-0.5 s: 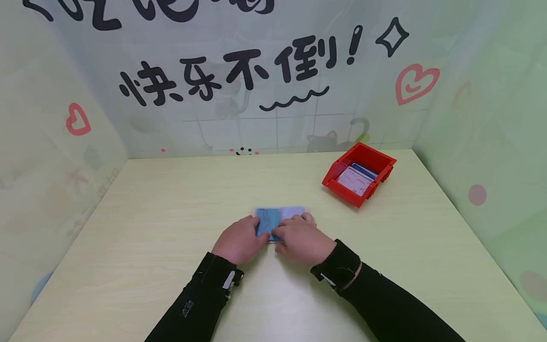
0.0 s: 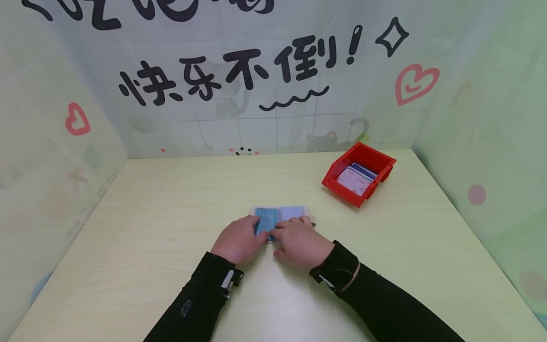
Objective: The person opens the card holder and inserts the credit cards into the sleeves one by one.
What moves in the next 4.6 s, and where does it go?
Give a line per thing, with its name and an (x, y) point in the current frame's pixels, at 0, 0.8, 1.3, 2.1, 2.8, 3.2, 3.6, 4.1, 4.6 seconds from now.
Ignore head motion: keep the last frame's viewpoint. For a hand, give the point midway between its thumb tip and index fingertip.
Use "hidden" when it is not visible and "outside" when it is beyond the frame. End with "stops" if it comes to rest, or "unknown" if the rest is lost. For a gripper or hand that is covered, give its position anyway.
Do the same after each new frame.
left hand: (260, 224) (255, 216) (255, 217) (262, 215) (272, 216) (277, 225) stops
right hand: (269, 241) (268, 242) (270, 236) (294, 222) (286, 219) (286, 217) (285, 221) (284, 225) (286, 226)

